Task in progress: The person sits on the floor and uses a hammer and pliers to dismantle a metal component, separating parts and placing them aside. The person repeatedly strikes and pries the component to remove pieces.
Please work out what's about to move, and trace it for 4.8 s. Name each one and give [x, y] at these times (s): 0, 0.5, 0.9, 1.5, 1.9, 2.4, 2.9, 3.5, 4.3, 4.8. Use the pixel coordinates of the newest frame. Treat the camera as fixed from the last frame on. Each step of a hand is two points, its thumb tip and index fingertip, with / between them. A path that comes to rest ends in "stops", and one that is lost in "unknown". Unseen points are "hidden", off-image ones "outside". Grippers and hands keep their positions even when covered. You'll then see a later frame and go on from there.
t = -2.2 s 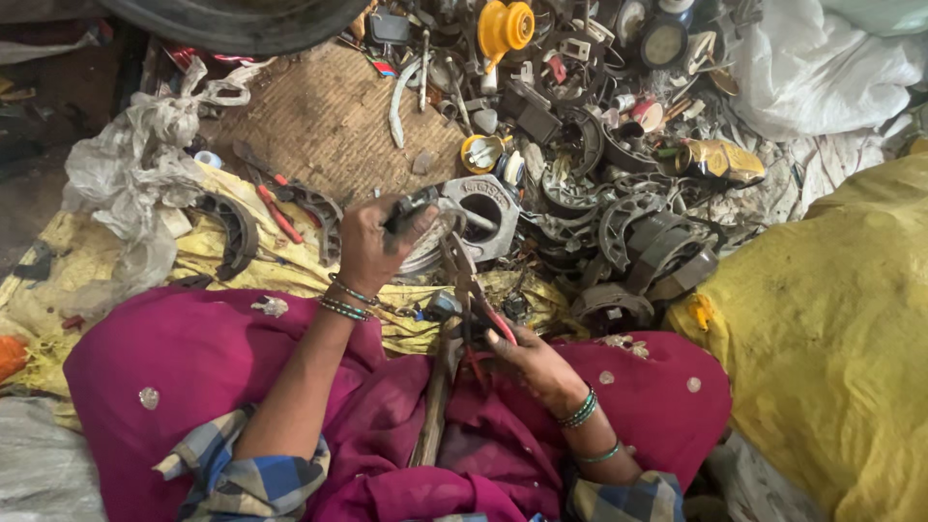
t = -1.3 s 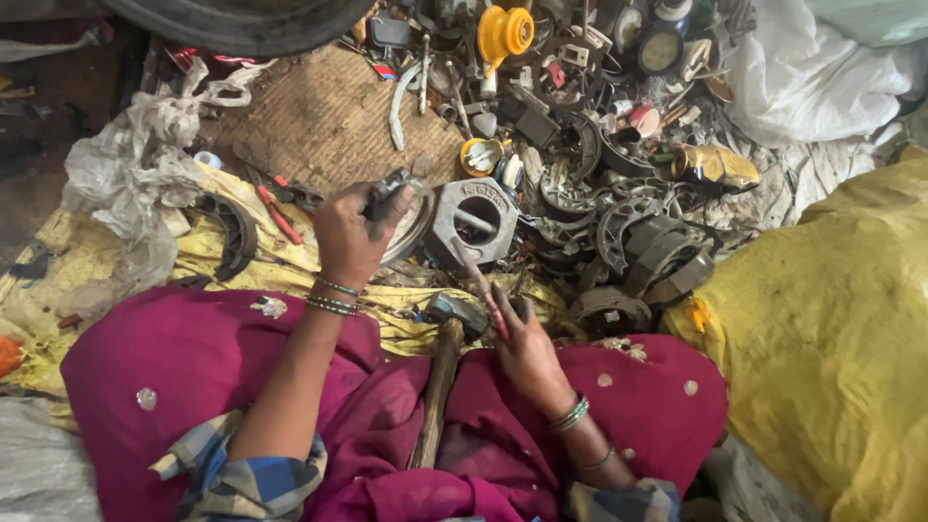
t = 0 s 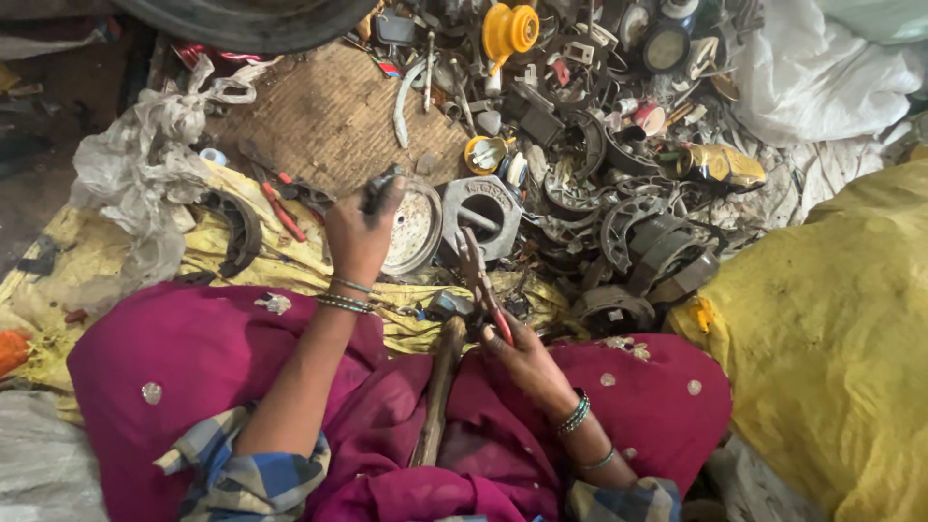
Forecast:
round finned metal housing with white face: [403, 225] [436, 226] [440, 230] [385, 210] [446, 242] [462, 250] stops
left hand: [404, 179]/[392, 198] [448, 213]/[437, 202] [458, 228]/[451, 204] [351, 163]/[364, 186] [440, 225]/[439, 211] [478, 241]/[467, 212] [473, 239]/[463, 213] [480, 246]/[466, 217] [474, 242]/[460, 216] [481, 248]/[463, 220]
right hand: [482, 328]/[481, 297] [495, 325]/[489, 330] [509, 324]/[488, 319] [491, 339]/[488, 287] [490, 261]/[486, 255] [493, 251]/[483, 249] [488, 255]/[492, 246] stops

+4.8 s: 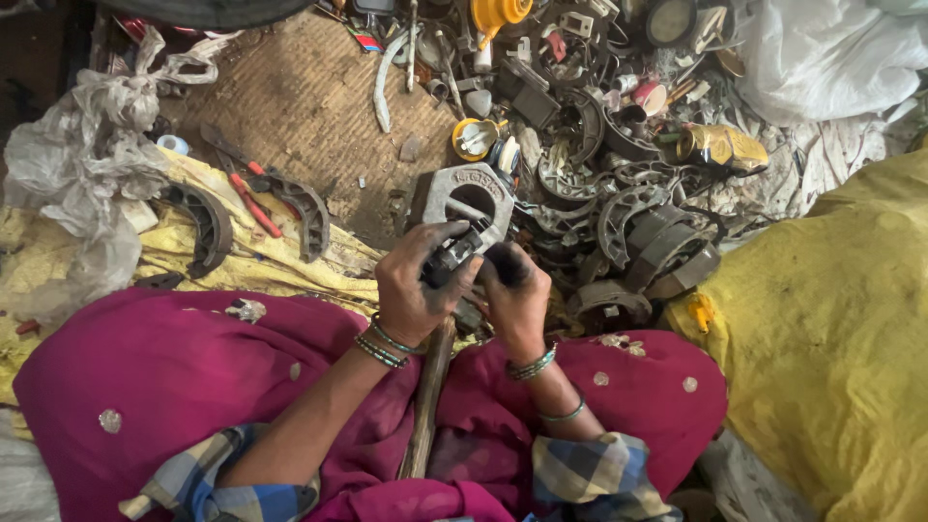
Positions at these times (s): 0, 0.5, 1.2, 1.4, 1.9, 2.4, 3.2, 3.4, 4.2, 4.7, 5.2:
right hand: [485, 260]/[488, 252] [487, 257]/[494, 254] [484, 263]/[479, 257] [496, 256]/[486, 256] [495, 254]/[486, 257] [494, 257]/[482, 254] [487, 260]/[480, 264] [488, 279]/[494, 252] [498, 256]/[479, 265] [493, 263]/[494, 256] [490, 265]/[500, 255]

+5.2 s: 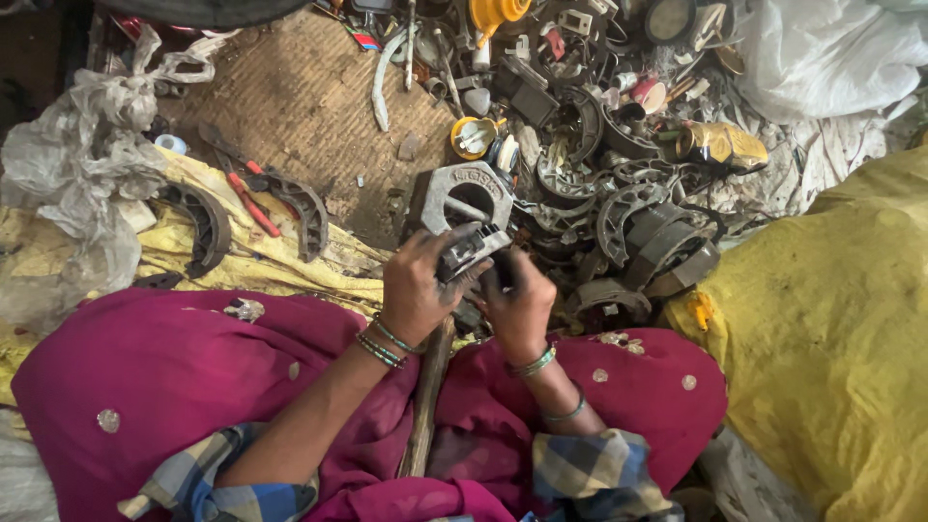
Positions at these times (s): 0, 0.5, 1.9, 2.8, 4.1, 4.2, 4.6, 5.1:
round finned metal housing with white face: [473, 254] [465, 246] [480, 249] [519, 250] [480, 262] [478, 261] [479, 258] [487, 236]
left hand: [488, 265]/[470, 224] [480, 254]/[464, 216] [487, 262]/[475, 222] [495, 314]/[533, 305] [489, 265]/[485, 228] [489, 268]/[486, 231] [489, 278]/[485, 234] [487, 296]/[506, 226]
right hand: [491, 264]/[501, 254] [503, 252]/[491, 257] [519, 243]/[504, 241] [539, 291]/[537, 261] [513, 256]/[497, 264] [510, 257]/[495, 263] [502, 261]/[493, 267] [506, 259]/[493, 257]

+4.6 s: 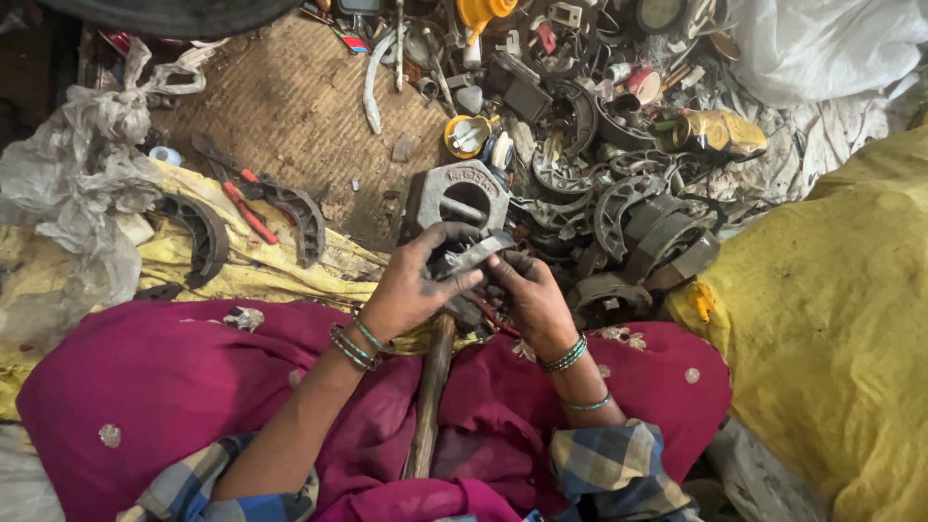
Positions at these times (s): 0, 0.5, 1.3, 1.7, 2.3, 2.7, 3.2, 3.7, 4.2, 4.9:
round finned metal housing with white face: [471, 257] [477, 234] [487, 238] [460, 211] [468, 207] [467, 211] [467, 196] stops
left hand: [478, 277]/[473, 233] [477, 296]/[492, 224] [458, 269]/[474, 213] [449, 247]/[481, 220] [450, 254]/[463, 189] [446, 257]/[463, 194] [454, 248]/[436, 172] [239, 180]/[215, 149] [270, 252]/[260, 204] [109, 285]/[105, 220]
right hand: [494, 258]/[485, 265] [498, 257]/[484, 255] [488, 261]/[491, 246] [524, 226]/[500, 231] [494, 237]/[494, 229] [495, 243]/[502, 224] [491, 247]/[498, 224] [515, 259]/[516, 239] [537, 307]/[540, 305] [506, 290]/[520, 287]

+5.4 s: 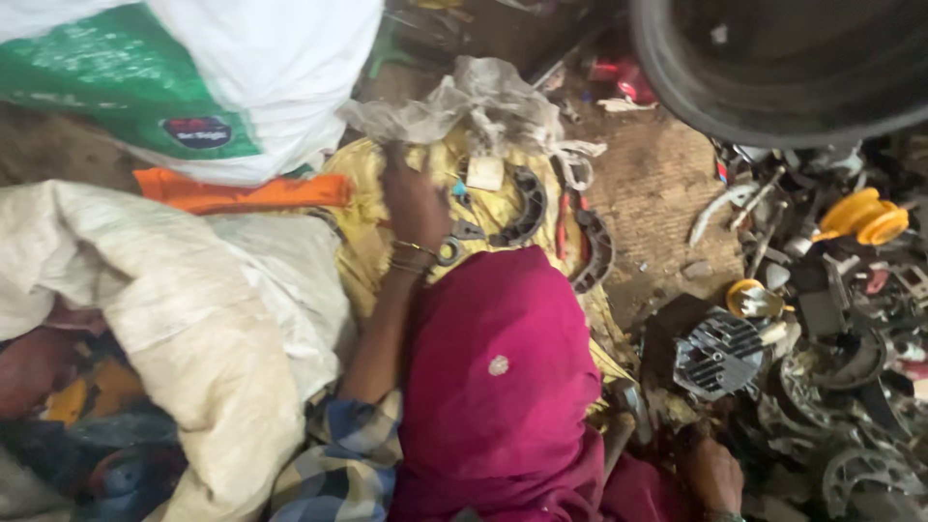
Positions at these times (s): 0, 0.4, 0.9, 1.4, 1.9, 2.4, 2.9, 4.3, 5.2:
wooden-handled hammer: [619, 432] [619, 432] [619, 432] [619, 432] [619, 432] [619, 432] [650, 483] outside outside
metal socket spanner with cross bar: hidden [398, 293] [398, 293] [526, 322] [695, 360] [927, 411] [832, 404] [825, 449] [850, 429]
left hand: [441, 195]/[425, 156] [497, 256]/[491, 230] [551, 274]/[551, 264] [445, 266]/[443, 267] [428, 212]/[424, 201] [901, 415]/[918, 375] [804, 408]/[820, 386] [790, 453]/[823, 431] [822, 434]/[838, 405]
right hand: [675, 437]/[685, 438] [672, 423]/[686, 416] [675, 420]/[706, 409] [675, 420]/[703, 428] [660, 431]/[678, 439] [641, 470]/[616, 457] [622, 450]/[607, 451] outside outside

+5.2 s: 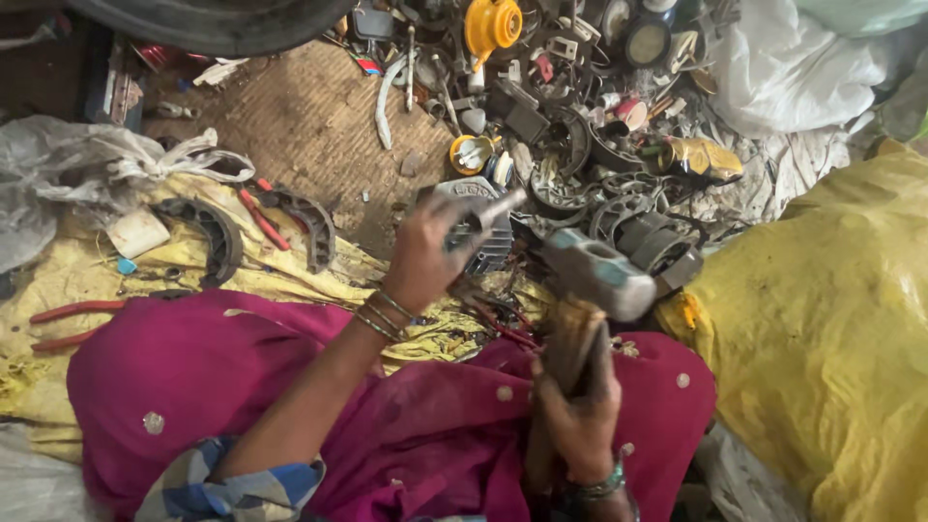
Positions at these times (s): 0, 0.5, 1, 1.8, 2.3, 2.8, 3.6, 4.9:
round finned metal housing with white face: [476, 233] [476, 233] [473, 233] [492, 254] [508, 264] [512, 264] [507, 272] [479, 232]
wooden-handled hammer: [573, 341] [477, 392] [461, 401] [464, 393] stops
metal socket spanner with cross bar: [493, 215] [386, 211] [304, 209] stops
left hand: [488, 231]/[482, 202] [320, 190]/[311, 164] [489, 283]/[494, 206] [457, 231]/[484, 235] [501, 262]/[510, 247] [504, 270]/[512, 246] [513, 297]/[514, 246] [493, 285]/[487, 215]
right hand: [540, 368]/[600, 317] [464, 377]/[457, 367] [438, 399]/[468, 387] [514, 273]/[521, 257] [511, 275]/[520, 267] [508, 281]/[507, 276] [512, 295]/[506, 286] [497, 293]/[504, 268]

